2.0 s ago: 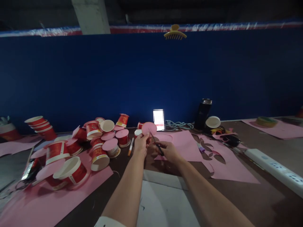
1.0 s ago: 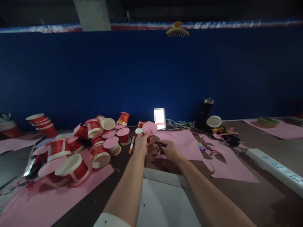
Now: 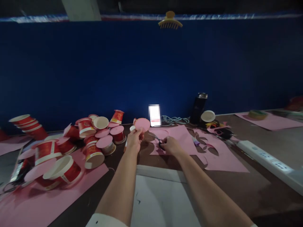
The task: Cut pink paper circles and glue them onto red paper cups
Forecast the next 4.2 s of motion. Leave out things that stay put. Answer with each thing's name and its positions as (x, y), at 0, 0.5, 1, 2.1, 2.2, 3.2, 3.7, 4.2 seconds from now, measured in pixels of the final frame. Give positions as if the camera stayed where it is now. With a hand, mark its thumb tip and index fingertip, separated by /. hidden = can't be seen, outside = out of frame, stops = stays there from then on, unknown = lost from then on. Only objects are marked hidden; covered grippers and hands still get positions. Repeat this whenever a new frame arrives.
pink paper circle: (143, 125) (149, 129) (157, 145) hidden hidden (156, 147) stops
black-handled scissors: (158, 141) (162, 143) hidden hidden hidden (168, 145) stops
purple glue stick: (195, 141) (195, 141) (195, 141) (195, 141) (195, 141) (195, 141) (177, 125) (156, 135)
purple glue stick cap: (197, 144) (197, 144) (197, 144) (197, 144) (197, 144) hidden hidden (149, 145)
white and orange pen: (126, 143) (126, 143) (126, 143) (156, 135) (154, 138) (147, 145) stops
left hand: (143, 128)/(140, 129) (149, 131)/(146, 132) (153, 144)/(152, 143) (153, 146)/(152, 147) (152, 147)/(150, 148) (147, 149)/(146, 151) (149, 145)/(149, 143) (153, 147)/(150, 144)
right hand: (159, 145)/(163, 145) (165, 143)/(165, 142) (164, 137)/(163, 132) (156, 135)/(155, 138) (159, 133)/(160, 133) unknown

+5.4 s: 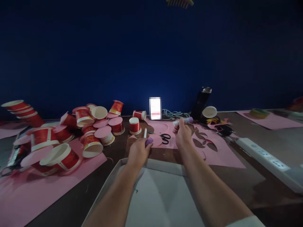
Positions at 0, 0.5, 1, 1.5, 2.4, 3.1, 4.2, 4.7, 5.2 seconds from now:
pink paper circle: (155, 140) (155, 140) (155, 140) (155, 140) (156, 138) (157, 136) (147, 125) (148, 132) (158, 136)
purple glue stick: (183, 121) (166, 129) (168, 126) (167, 129) (161, 133) (166, 128) (149, 138) (155, 132) (166, 128)
purple glue stick cap: (149, 141) (133, 139) (129, 141) stops
left hand: (151, 142)/(148, 141) (135, 142)/(131, 136) (151, 145)/(155, 144) (152, 145)/(153, 146) (156, 149)/(153, 144) (154, 136)/(152, 137) (144, 126)/(142, 127) (145, 126)/(144, 128) (152, 135)/(151, 136)
right hand: (175, 119)/(172, 126) (160, 128)/(162, 133) (164, 125)/(165, 132) (161, 128)/(162, 132) (157, 131)/(156, 136) (160, 128)/(160, 134) (153, 142)/(148, 133) (152, 133)/(151, 135) (162, 130)/(163, 135)

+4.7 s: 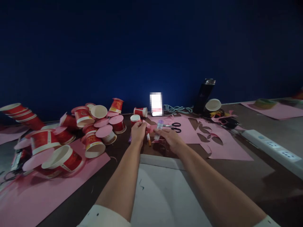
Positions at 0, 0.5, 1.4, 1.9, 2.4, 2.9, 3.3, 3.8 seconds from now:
pink paper circle: (151, 129) (161, 133) (157, 133) (159, 134) stops
purple glue stick: (159, 128) (170, 124) (161, 130) (164, 129) (161, 129) (164, 126) (165, 128) (167, 127)
left hand: (147, 123)/(147, 125) (155, 131)/(154, 133) (157, 130)/(155, 132) (155, 131)/(155, 132) stops
right hand: (156, 129)/(153, 132) (165, 127)/(166, 131) (160, 134)/(159, 133) (163, 133)/(166, 134) (159, 133)/(160, 131) (160, 131)/(163, 130) (162, 132)/(166, 131) (164, 132)/(168, 130)

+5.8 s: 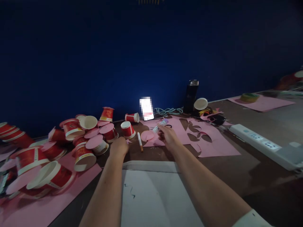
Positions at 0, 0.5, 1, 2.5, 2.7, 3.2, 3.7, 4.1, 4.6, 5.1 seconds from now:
pink paper circle: (147, 136) (147, 136) (147, 136) (147, 136) (147, 136) (147, 136) (147, 136) (151, 134) (150, 127) (142, 121)
purple glue stick: (160, 125) (163, 126) (164, 127) (154, 129) (154, 129) (145, 128) (144, 134) (144, 134) (141, 131) (152, 141)
purple glue stick cap: hidden hidden (129, 143) (143, 135) (143, 135) (140, 134) (140, 137) (143, 139) (148, 141) (153, 143)
left hand: (128, 142)/(126, 143) (142, 136)/(142, 136) (129, 141)/(126, 144) (146, 140)/(145, 134) (147, 139)/(146, 134) (144, 134)/(142, 131) (142, 137)/(139, 136) (142, 137)/(140, 137) (139, 136)/(136, 134) (135, 128)/(138, 130)
right hand: (158, 124)/(158, 127) (160, 126)/(162, 126) (162, 122)/(162, 127) (149, 131)/(151, 131) (148, 131)/(150, 132) (154, 135)/(156, 129) (151, 139)/(150, 135) (150, 139)/(148, 136) (155, 130)/(155, 126) (152, 128)/(150, 122)

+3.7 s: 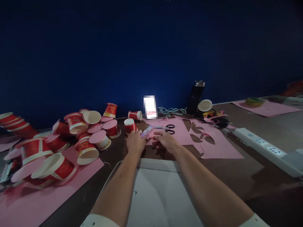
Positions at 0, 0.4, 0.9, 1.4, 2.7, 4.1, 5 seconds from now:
pink paper circle: (153, 134) (155, 132) (154, 125) (147, 118) (148, 126) stops
purple glue stick: (147, 132) (146, 132) (143, 129) (155, 140) stops
purple glue stick cap: (143, 135) (146, 137) (151, 139) (156, 141) (156, 141) (156, 141) hidden
left hand: (145, 135)/(141, 134) (145, 135)/(142, 135) (142, 134)/(138, 132) (139, 125)/(141, 128) (148, 128)/(146, 130) (151, 130)/(148, 129) (152, 129)/(149, 130)
right hand: (154, 137)/(153, 133) (152, 137)/(151, 134) (158, 129)/(158, 124) (156, 127)/(155, 121) (154, 130)/(155, 132) (156, 128)/(156, 131) (152, 130)/(153, 133)

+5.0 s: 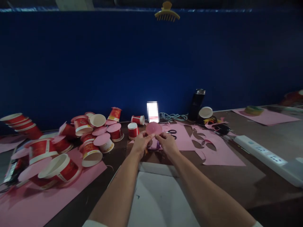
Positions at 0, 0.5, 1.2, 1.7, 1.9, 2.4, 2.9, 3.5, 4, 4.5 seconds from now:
pink paper circle: (153, 129) (151, 131) (150, 131) (151, 130) (152, 132) (155, 132) (153, 135) (152, 128) (145, 119) (158, 130)
left hand: (155, 134)/(152, 134) (154, 133)/(152, 135) (153, 132)/(151, 133) (153, 133)/(152, 132) (147, 133)/(148, 130) (142, 129)/(142, 126) (150, 131)/(148, 134) (146, 128)/(146, 128) (145, 127)/(143, 126) (157, 136)/(155, 134)
right hand: (155, 134)/(156, 137) (153, 136)/(154, 139) (151, 137)/(152, 140) (154, 136)/(153, 136) (156, 133)/(155, 135) (158, 133)/(159, 134) (155, 135)/(155, 135) (160, 130)/(159, 129) (157, 132)/(156, 130) (159, 131)/(158, 130)

